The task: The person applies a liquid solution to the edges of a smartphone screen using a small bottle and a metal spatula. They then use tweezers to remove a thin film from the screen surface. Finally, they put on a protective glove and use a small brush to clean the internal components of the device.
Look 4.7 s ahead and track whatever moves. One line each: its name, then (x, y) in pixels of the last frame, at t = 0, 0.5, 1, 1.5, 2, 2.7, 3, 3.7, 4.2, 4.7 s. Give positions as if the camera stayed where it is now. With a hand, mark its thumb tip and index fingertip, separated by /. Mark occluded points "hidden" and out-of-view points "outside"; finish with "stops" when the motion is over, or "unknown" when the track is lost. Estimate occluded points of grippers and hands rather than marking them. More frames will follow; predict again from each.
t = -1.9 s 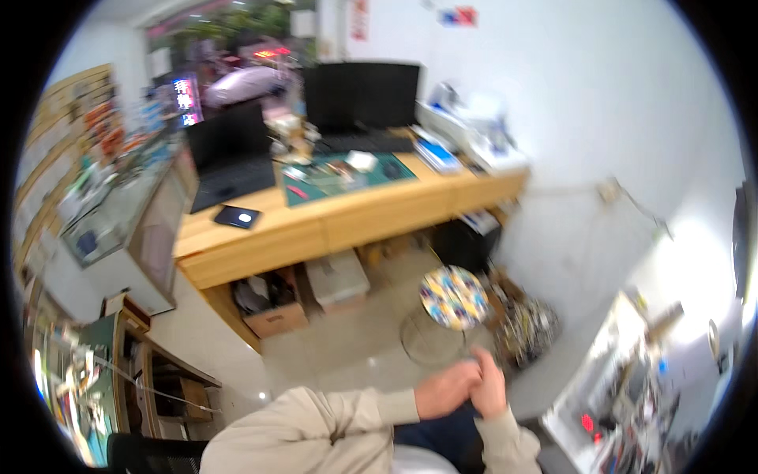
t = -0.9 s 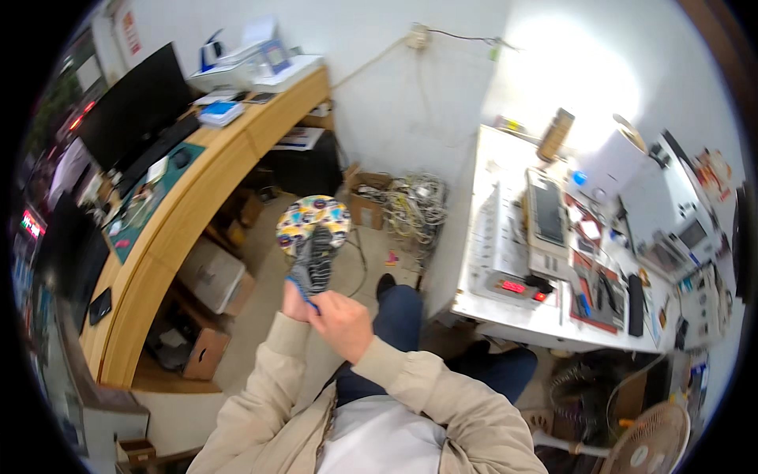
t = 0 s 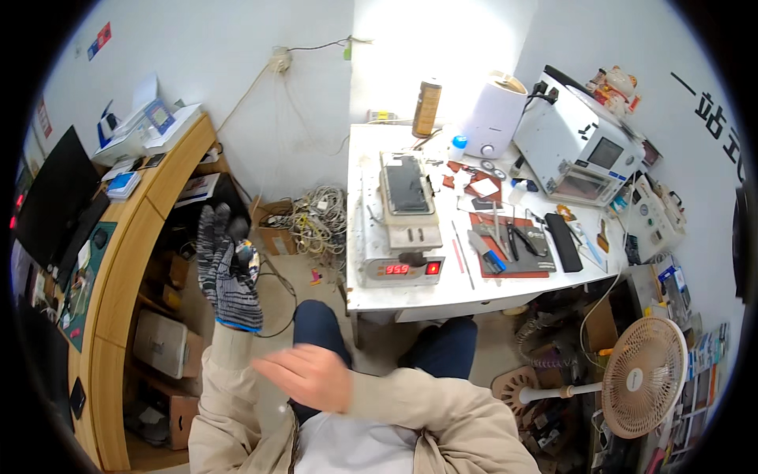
small round black spool of cutting wire: hidden (472, 176) (475, 196) (505, 122) (504, 109) (434, 207) (420, 196) (414, 188) (437, 184) (444, 192)
left hand: (235, 248)/(210, 209) (272, 204)/(259, 178) (254, 196)/(244, 180) (348, 126)/(346, 109) (497, 120)/(507, 137) (400, 167)/(404, 163) (375, 239)/(393, 215) (371, 167)/(383, 166) (403, 231)/(414, 222) (377, 193)/(382, 187)
right hand: (277, 365)/(274, 357) (463, 180)/(475, 179) (470, 193)/(475, 194) (501, 120)/(503, 119) (498, 121)/(493, 95) (454, 213)/(432, 191) (419, 212)/(418, 185) (427, 213)/(409, 164) (435, 208)/(423, 163) (429, 199)/(431, 182)

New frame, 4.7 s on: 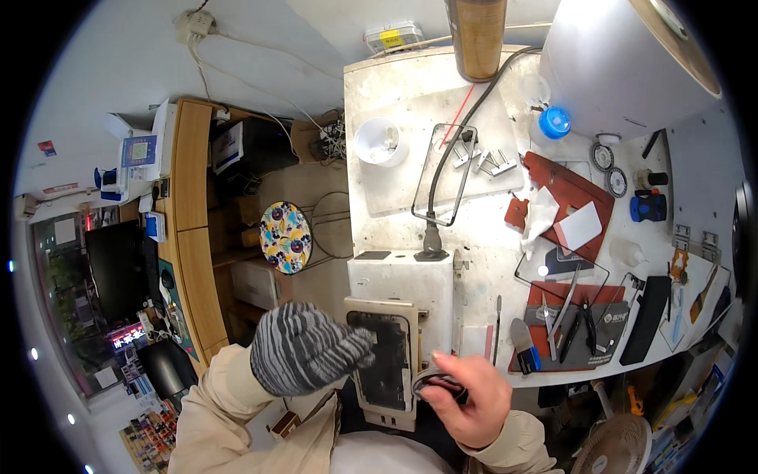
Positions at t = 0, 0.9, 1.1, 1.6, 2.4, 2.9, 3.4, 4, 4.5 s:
small round black spool of cutting wire: (439, 386) (448, 361) (447, 361) (446, 360) (444, 359) (430, 366) (427, 371) (433, 367) (441, 360)
left hand: (355, 354)/(364, 342) (370, 307)/(371, 293) (369, 306)/(371, 292) (367, 308)/(368, 293) (363, 306)/(364, 291) (362, 306)/(365, 292) (362, 306)/(366, 290) (354, 304)/(352, 293) (349, 310)/(353, 294)
right hand: (414, 390)/(432, 353) (419, 368)/(439, 338) (418, 368)/(438, 337) (418, 367)/(438, 334) (417, 365)/(438, 334) (400, 374)/(426, 346) (397, 381)/(428, 354) (401, 376)/(430, 347) (416, 370)/(439, 337)

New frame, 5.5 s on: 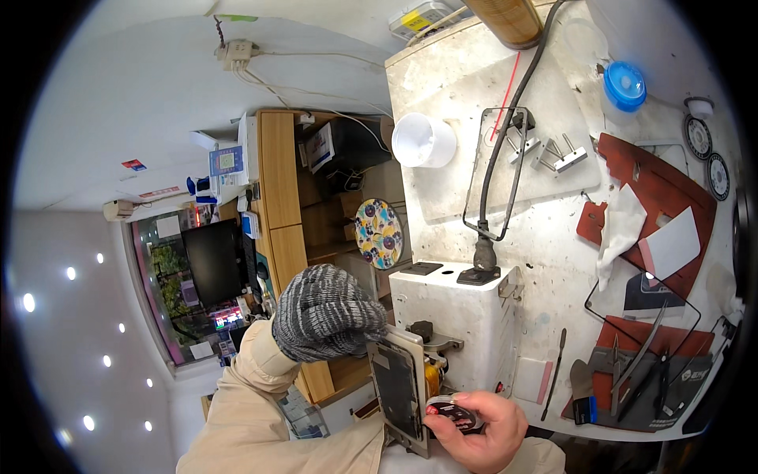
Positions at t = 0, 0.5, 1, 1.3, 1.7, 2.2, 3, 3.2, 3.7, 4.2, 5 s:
small round black spool of cutting wire: (454, 414) (448, 414) (444, 413) (455, 412) (455, 410) (461, 410) (464, 410) (472, 414) stops
left hand: (373, 334)/(382, 323) (372, 331)/(379, 319) (377, 322)/(378, 311) (382, 323)/(377, 314) (378, 327)/(374, 316) (375, 330)/(374, 318) (366, 323)/(361, 319) (365, 326)/(363, 324) (371, 333)/(369, 328) (374, 334)/(372, 329) (393, 332)/(384, 311)
right hand: (418, 426)/(456, 393) (415, 423)/(443, 393) (418, 416)/(431, 390) (423, 416)/(440, 386) (425, 419)/(460, 384) (433, 418)/(469, 389) (434, 415)/(483, 393) (437, 416)/(480, 398) (447, 424)/(479, 386) (449, 423)/(487, 386) (454, 430)/(476, 393)

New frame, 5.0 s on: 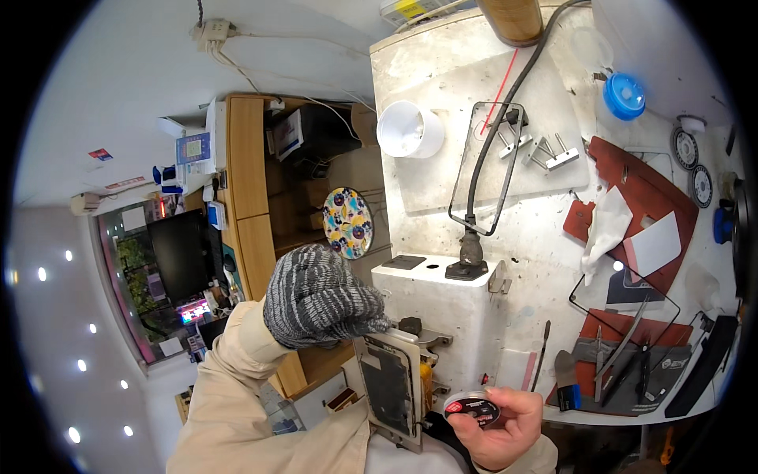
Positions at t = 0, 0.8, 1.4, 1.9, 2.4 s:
small round black spool of cutting wire: (471, 410) (461, 412) (450, 413) (443, 414) (445, 418)
left hand: (378, 329)/(369, 307) (363, 330)/(356, 313) (363, 333)/(359, 313) stops
right hand: (449, 425)/(468, 387) (439, 422)/(458, 394) (422, 422)/(460, 393) (413, 422)/(458, 396) (414, 427)/(454, 399)

